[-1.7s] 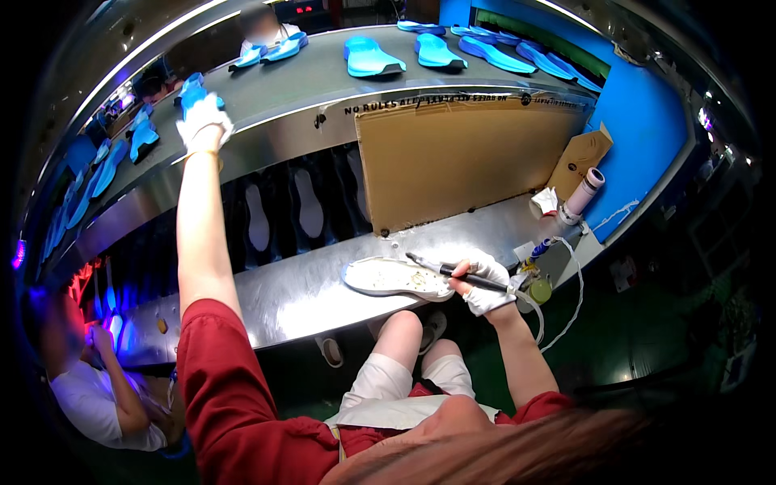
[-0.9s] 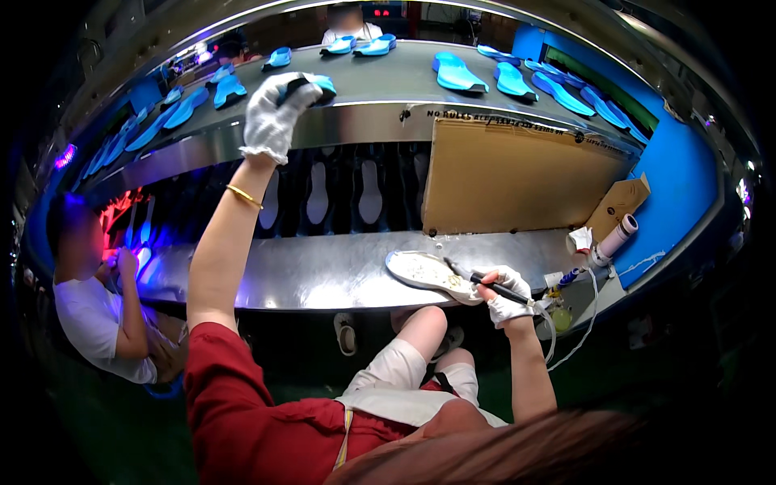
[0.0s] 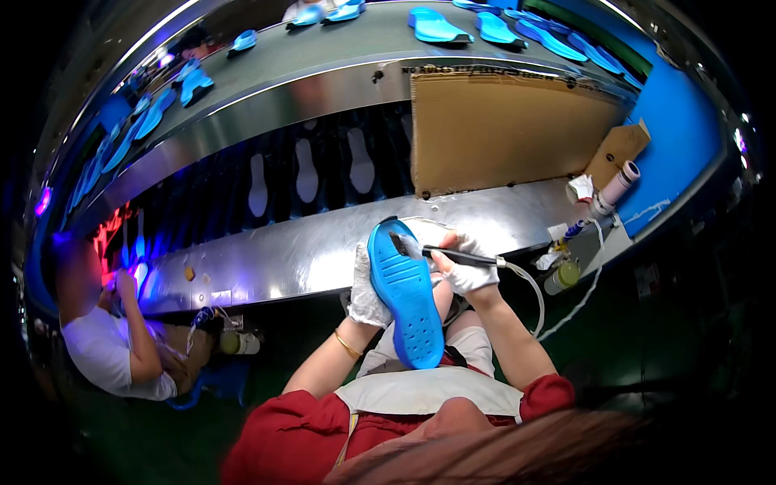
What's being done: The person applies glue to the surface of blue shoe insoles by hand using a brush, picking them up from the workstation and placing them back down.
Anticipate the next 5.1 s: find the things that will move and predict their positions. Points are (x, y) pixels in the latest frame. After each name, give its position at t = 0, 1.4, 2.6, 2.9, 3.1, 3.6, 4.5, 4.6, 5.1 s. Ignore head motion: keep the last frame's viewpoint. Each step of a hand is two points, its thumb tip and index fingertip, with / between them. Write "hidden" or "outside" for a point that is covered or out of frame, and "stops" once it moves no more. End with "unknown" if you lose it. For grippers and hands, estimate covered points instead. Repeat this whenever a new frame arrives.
black glue brush with hose: (449, 255) (447, 298) (433, 286) (432, 277) (425, 283) (438, 257) (446, 258) (438, 276) (421, 284)
blue shoe insole: (406, 291) (400, 275) (378, 209) (407, 218) (399, 231) (396, 231) (410, 286) (406, 280) (392, 262)
left hand: (355, 243)/(411, 234) (359, 263)/(413, 261) (335, 230)/(398, 199) (386, 201)/(414, 212) (398, 196)/(411, 212) (400, 199)/(407, 213) (380, 255)/(417, 250) (375, 253)/(412, 248) (354, 236)/(399, 226)
right hand: (434, 256)/(439, 250) (436, 302)/(440, 298) (424, 293)/(424, 286) (423, 289)/(422, 282) (420, 296)/(416, 288) (429, 267)/(427, 264) (427, 259)/(431, 251) (423, 280)/(428, 266) (416, 289)/(417, 274)

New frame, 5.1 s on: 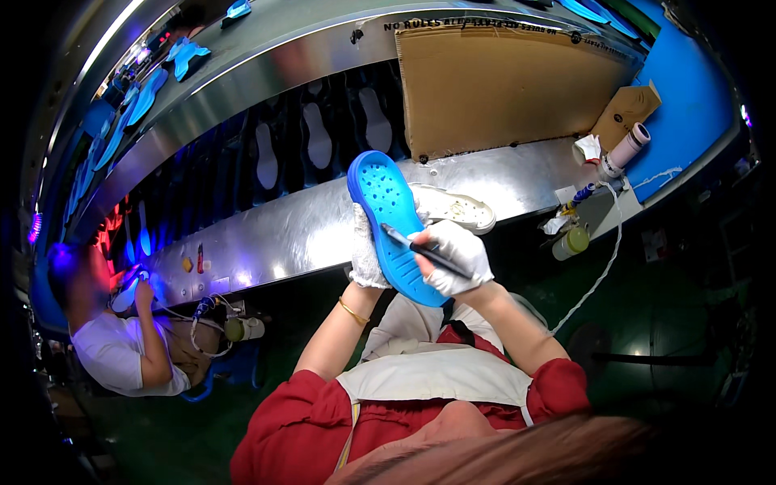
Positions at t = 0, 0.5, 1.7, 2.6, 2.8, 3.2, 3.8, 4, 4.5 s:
black glue brush with hose: (427, 252) (435, 257) (415, 274) (421, 266) (418, 254) (434, 240) (433, 262) (412, 272) (476, 169)
blue shoe insole: (395, 230) (380, 222) (363, 171) (400, 184) (410, 190) (418, 213) (384, 192) (387, 197) (403, 230)
left hand: (353, 205)/(401, 192) (331, 199)/(382, 185) (312, 204)/(361, 179) (355, 170)/(399, 178) (368, 172)/(399, 180) (396, 185)/(416, 198) (339, 196)/(392, 182) (345, 205)/(392, 191) (359, 233)/(413, 224)
right hand: (422, 258)/(422, 242) (423, 264)/(423, 255) (405, 279)/(407, 268) (418, 281)/(417, 274) (415, 269)/(411, 264) (432, 253)/(429, 249) (411, 269)/(411, 263) (405, 269)/(405, 262) (459, 182)/(460, 174)

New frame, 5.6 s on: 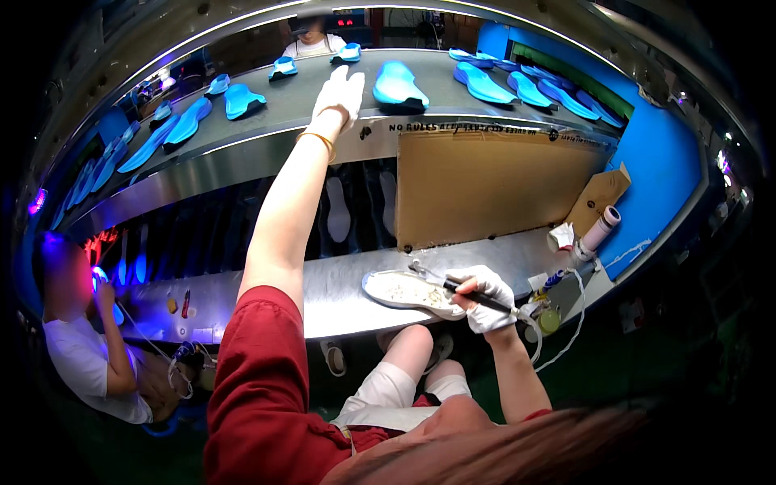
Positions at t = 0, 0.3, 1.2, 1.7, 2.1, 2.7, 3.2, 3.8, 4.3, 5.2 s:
black glue brush with hose: (467, 292) (470, 295) (459, 303) (426, 318) (414, 320) (400, 353) (403, 367) (391, 360) (399, 350) (398, 347)
blue shoe insole: (242, 101) (237, 100) (253, 351) (365, 365) (399, 351) (375, 347) (370, 356) (344, 315) (317, 297) (370, 302)
left hand: (357, 83)/(352, 71) (264, 123)/(264, 100) (235, 203)/(273, 228) (321, 312)/(373, 304) (349, 312)/(393, 297) (318, 308)/(363, 301) (312, 314)/(357, 311) (304, 313)/(369, 298) (273, 308)/(337, 268) (355, 280)/(385, 285)
right hand: (454, 300)/(463, 293) (461, 304)/(470, 297) (448, 309)/(456, 300) (413, 320)/(419, 316) (398, 324)/(403, 316) (381, 355)/(385, 346) (380, 367)/(383, 365) (384, 365)/(388, 361) (395, 356)/(397, 348) (391, 361)/(391, 356)

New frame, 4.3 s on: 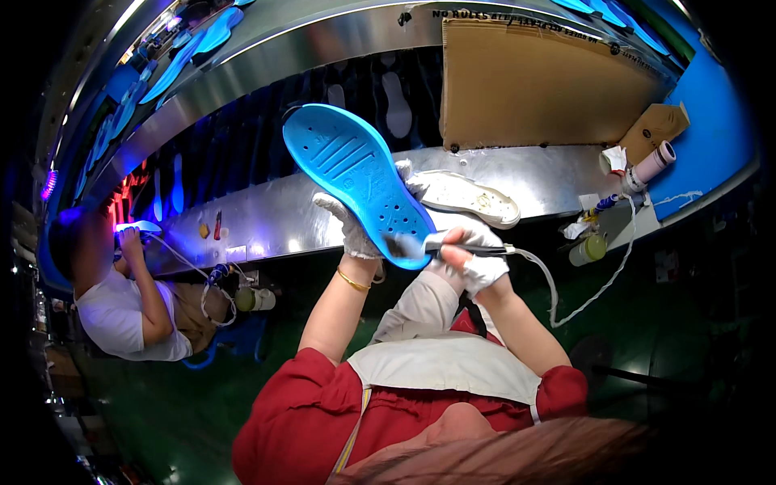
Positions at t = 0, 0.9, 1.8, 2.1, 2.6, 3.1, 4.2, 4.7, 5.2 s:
black glue brush with hose: (450, 247) (448, 245) (466, 232) (471, 222) (465, 235) (455, 246) (467, 246) (445, 257) (446, 274)
blue shoe insole: (360, 184) (423, 186) (398, 181) (376, 213) (432, 241) (419, 220) (404, 166) (394, 148) (391, 142)
left hand: (309, 205)/(381, 157) (403, 166)/(434, 176) (382, 150)/(405, 165) (345, 182)/(394, 182) (398, 212)/(439, 208) (379, 191)/(425, 182) (352, 194)/(415, 173) (339, 181)/(396, 155) (336, 160)/(396, 141)
right hand: (445, 254)/(448, 246) (439, 260)/(440, 255) (457, 249)/(459, 243) (457, 232)/(466, 222) (450, 232)/(456, 215) (442, 252)/(445, 237) (450, 253)/(456, 245) (438, 258)/(442, 253) (436, 281)/(439, 274)

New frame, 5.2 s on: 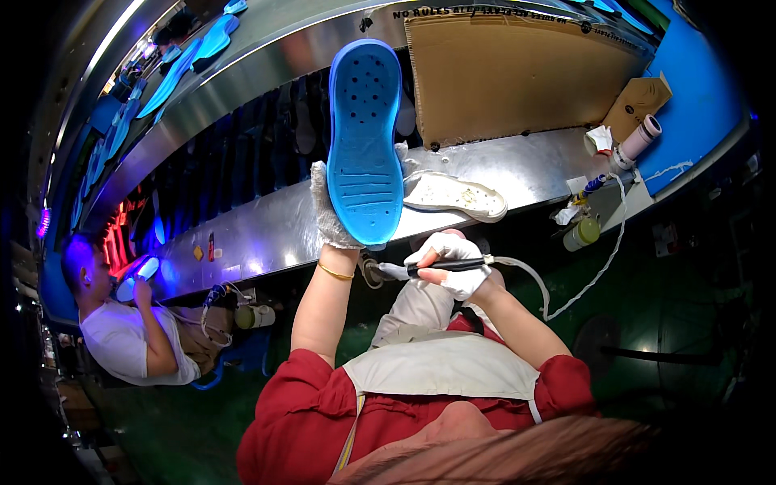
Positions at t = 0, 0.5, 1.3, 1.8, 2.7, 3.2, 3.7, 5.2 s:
black glue brush with hose: (432, 267) (420, 248) (457, 218) (429, 237) (447, 185) (468, 183) (496, 207) (472, 217)
blue shoe insole: (365, 143) (414, 175) (418, 197) (382, 173) (406, 211) (398, 205) (372, 105) outside
blue shoe insole: (215, 39) (215, 39) (215, 39) (215, 39) (215, 39) (215, 39) (215, 39) (309, 275)
left hand: (313, 166)/(370, 141) (368, 155)/(404, 165) (388, 170)/(416, 182) (338, 184)/(387, 168) (361, 209)/(410, 204) (359, 212)/(402, 203) (319, 88)/(393, 87) (228, 165)/(260, 202)
right hand: (422, 274)/(425, 268) (418, 260)/(415, 252) (445, 235)/(445, 226) (412, 241)/(413, 234) (438, 190)/(439, 182) (462, 192)/(462, 185) (479, 210)/(484, 207) (458, 220)/(464, 209)

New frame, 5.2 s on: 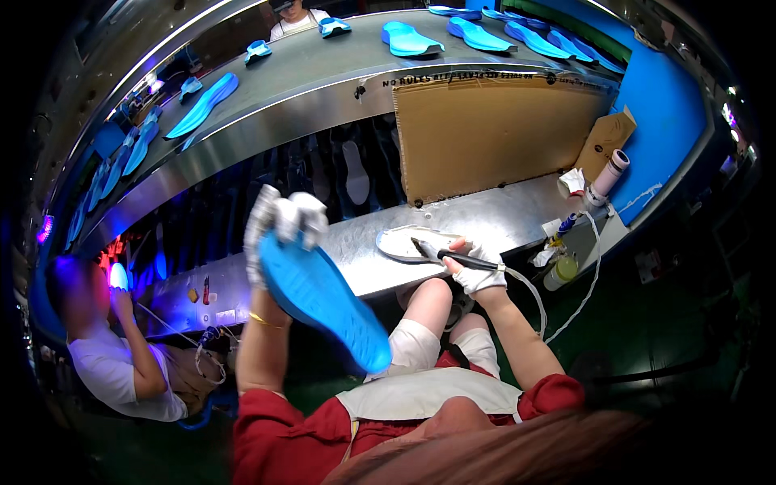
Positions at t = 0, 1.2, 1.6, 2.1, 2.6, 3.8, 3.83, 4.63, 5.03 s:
black glue brush with hose: (457, 257) (415, 300) (439, 314) (421, 313) (431, 292) (424, 280) (423, 283) (442, 264) (439, 272)
blue shoe insole: (321, 299) (393, 298) (399, 312) (371, 266) (339, 240) (396, 248) (394, 247) (365, 275) (418, 297)
left hand: (256, 201)/(283, 235) (342, 265)/(392, 254) (362, 290)/(405, 286) (332, 268)/(394, 247) (295, 267)/(353, 218) (392, 218)/(405, 231) (391, 217)/(404, 231) (337, 238)/(378, 239) (385, 271)/(418, 264)
right hand: (444, 261)/(449, 251) (406, 303)/(407, 290) (425, 321)/(430, 313) (415, 316)/(418, 310) (422, 301)/(424, 297) (416, 298)/(413, 291) (415, 297)/(413, 290) (431, 270)/(437, 262) (425, 275)/(429, 266)

